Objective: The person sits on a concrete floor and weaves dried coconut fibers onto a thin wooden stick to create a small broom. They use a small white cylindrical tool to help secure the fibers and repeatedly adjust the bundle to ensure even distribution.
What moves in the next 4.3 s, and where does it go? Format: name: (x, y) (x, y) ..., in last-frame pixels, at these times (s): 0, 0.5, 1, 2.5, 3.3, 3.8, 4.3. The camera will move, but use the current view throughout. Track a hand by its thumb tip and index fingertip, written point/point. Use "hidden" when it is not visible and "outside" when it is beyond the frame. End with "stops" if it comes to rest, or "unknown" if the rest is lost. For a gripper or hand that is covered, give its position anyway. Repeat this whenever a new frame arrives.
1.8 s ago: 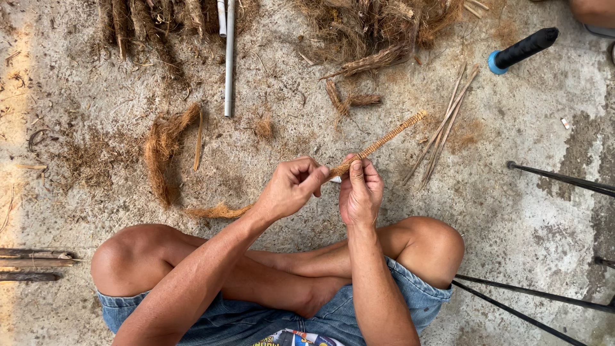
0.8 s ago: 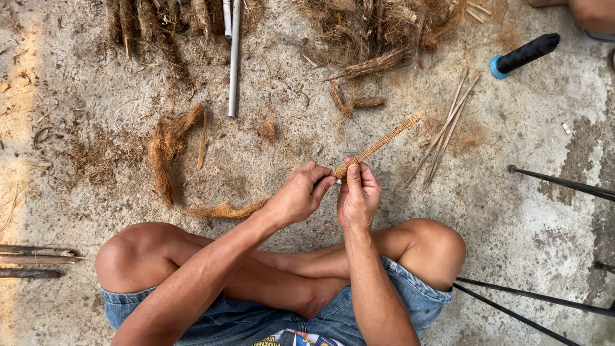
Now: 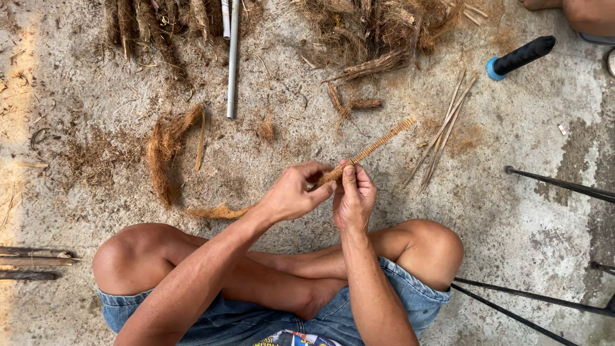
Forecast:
left hand: (329, 183)/(329, 175) (336, 169)/(335, 172) (333, 172)/(332, 183) (316, 168)/(322, 168) (325, 173)/(329, 181) (328, 179)/(332, 177) (326, 178)/(319, 177)

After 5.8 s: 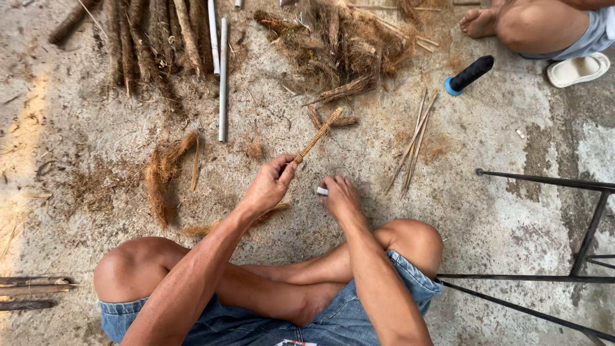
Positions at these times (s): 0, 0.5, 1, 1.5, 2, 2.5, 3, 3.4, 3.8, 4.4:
thin wooden stick wrapped in coconut fiber: (291, 166) (270, 158) (278, 151) (298, 160) (341, 178) (306, 182) (248, 163) (252, 179) (259, 213) (228, 155)
small white cylindrical tube tool: (325, 192) (397, 226) (413, 327) (363, 267) (379, 281) (359, 330) (329, 307) (330, 250) (351, 140) (311, 233)
left hand: (295, 166)/(299, 164) (277, 145)/(284, 138) (295, 134)/(300, 128) (324, 158)/(322, 148) (379, 175)/(367, 175) (346, 182)/(337, 176) (286, 156)/(276, 157) (257, 180)/(265, 173) (286, 224)/(285, 211) (259, 147)/(251, 152)
right hand: (322, 199)/(323, 187) (377, 220)/(380, 213) (374, 292)/(394, 315) (336, 260)/(338, 235) (361, 265)/(360, 265) (332, 304)/(351, 316) (303, 280)/(322, 296) (296, 228)/(314, 240) (318, 143)/(327, 151) (283, 222)/(294, 237)

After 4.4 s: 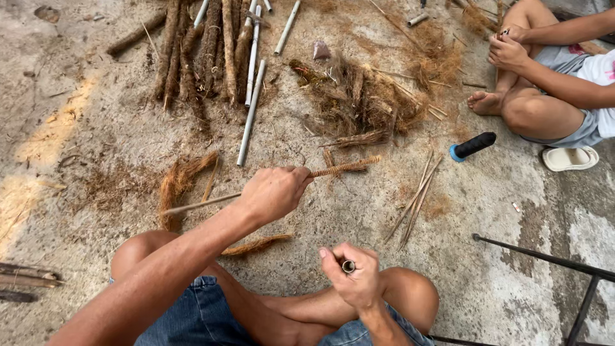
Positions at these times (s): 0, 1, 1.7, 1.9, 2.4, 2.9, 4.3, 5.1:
thin wooden stick wrapped in coconut fiber: (279, 184) (314, 201) (324, 207) (332, 217) (330, 213) (326, 211) (322, 248) (297, 219)
small white cylindrical tube tool: (349, 266) (353, 236) (378, 256) (379, 257) (376, 262) (375, 263) (383, 216) (350, 282)
left hand: (309, 181)/(297, 185) (322, 199)/(331, 202) (324, 191)/(335, 198) (336, 202)/(342, 205) (338, 211)/(334, 206) (335, 211)/(331, 208) (331, 261)/(334, 256) (323, 222)/(320, 216)
right hand: (323, 252)/(331, 269) (333, 226)/(340, 245) (363, 238)/(362, 259) (364, 239)/(364, 260) (359, 245)/(361, 267) (358, 247)/(358, 269) (359, 218)/(359, 222) (334, 263)/(347, 272)

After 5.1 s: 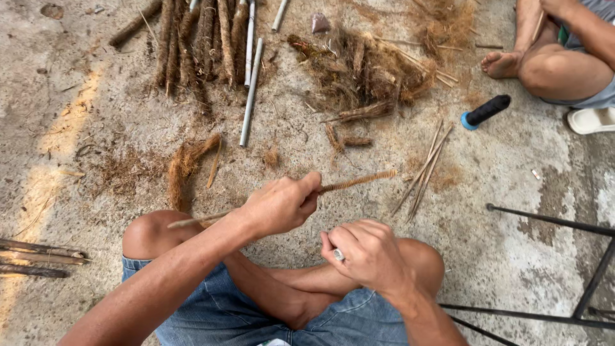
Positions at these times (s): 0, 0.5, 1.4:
thin wooden stick wrapped in coconut fiber: (288, 197) (315, 233) (295, 209)
small white cylindrical tube tool: (339, 255) (376, 199) (348, 254)
left hand: (314, 199)/(311, 193) (323, 245)/(328, 236) (320, 215)/(319, 207)
right hand: (323, 237)/(336, 246) (350, 204)/(355, 208) (332, 240)/(346, 242)

